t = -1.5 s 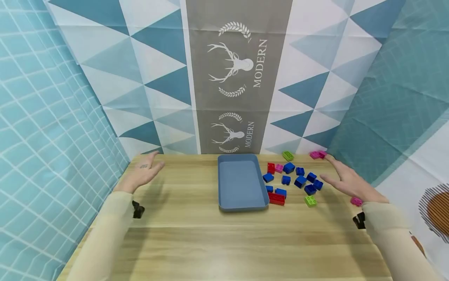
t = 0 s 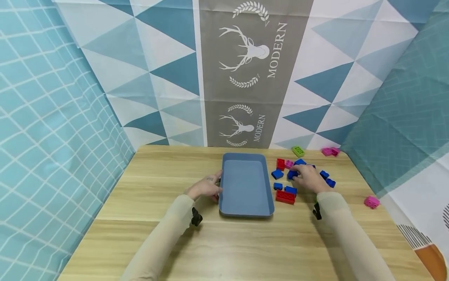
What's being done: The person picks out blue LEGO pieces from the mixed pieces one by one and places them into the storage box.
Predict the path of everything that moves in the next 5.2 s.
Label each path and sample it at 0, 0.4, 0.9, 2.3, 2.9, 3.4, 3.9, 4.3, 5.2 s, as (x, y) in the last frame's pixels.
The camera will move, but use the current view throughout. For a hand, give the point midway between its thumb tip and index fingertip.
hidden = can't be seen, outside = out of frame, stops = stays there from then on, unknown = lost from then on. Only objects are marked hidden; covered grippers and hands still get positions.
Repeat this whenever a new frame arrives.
blue LEGO brick: (293, 175) (269, 185) (264, 208) stops
blue LEGO brick: (290, 190) (290, 190) (290, 190) (293, 189) (283, 183) (253, 200) (253, 210) stops
right hand: (288, 176) (266, 185) (260, 207) (290, 191) (279, 185) (249, 203) (248, 209) (261, 191) (293, 163)

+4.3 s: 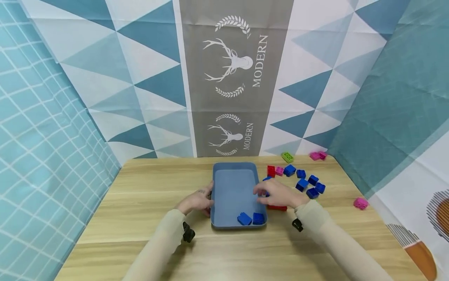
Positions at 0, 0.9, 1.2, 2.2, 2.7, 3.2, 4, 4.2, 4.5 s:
blue LEGO brick: (289, 170) (289, 170) (288, 171) (261, 175) (234, 207) (235, 216) stops
right hand: (252, 199) (283, 169) (286, 171) (257, 177) (229, 208) (230, 220) (267, 186) (288, 179) (297, 180)

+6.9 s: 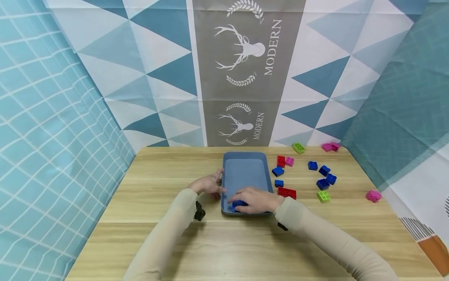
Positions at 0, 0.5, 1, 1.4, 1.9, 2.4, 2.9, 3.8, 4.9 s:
blue LEGO brick: (313, 165) (313, 165) (313, 165) (313, 165) (312, 166) (308, 168) (302, 168) (261, 173) (227, 196)
right hand: (227, 208) (244, 192) (299, 167) (308, 164) (310, 168) (306, 170) (298, 169) (255, 176) (220, 199)

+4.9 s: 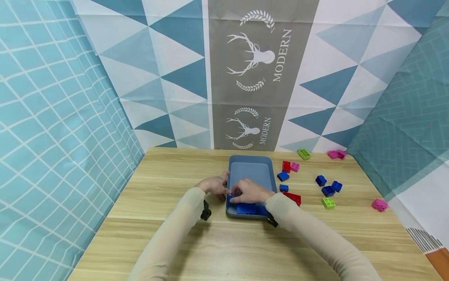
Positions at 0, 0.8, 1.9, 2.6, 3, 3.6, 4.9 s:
blue LEGO brick: (234, 197) (232, 204) stops
blue LEGO brick: (321, 180) (321, 180) (321, 180) (320, 179) (317, 181) (290, 174) (272, 199)
right hand: (226, 200) (226, 208) (267, 184) (321, 178) (315, 182) (288, 179) (264, 201)

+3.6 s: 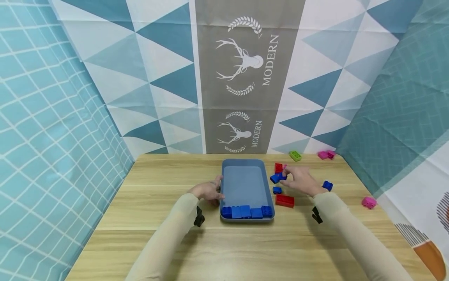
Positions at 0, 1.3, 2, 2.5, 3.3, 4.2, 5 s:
blue LEGO brick: (282, 176) (265, 202) stops
blue LEGO brick: (319, 191) (319, 191) (319, 191) (320, 190) (306, 181) (253, 197) (256, 202)
right hand: (280, 181) (258, 204) (275, 189) (315, 188) (299, 180) (252, 198) (252, 203)

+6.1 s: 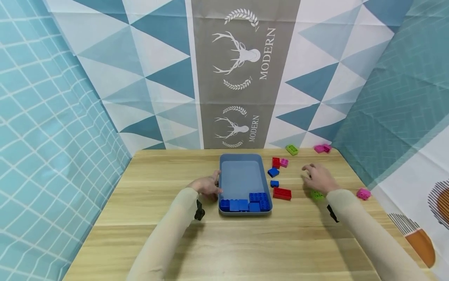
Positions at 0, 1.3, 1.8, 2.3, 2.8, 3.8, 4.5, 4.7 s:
blue LEGO brick: hidden (286, 168) (251, 182) (245, 195) stops
right hand: (301, 175) (282, 170) (247, 183) (241, 197) (242, 200) (273, 181) (269, 185) (269, 184)

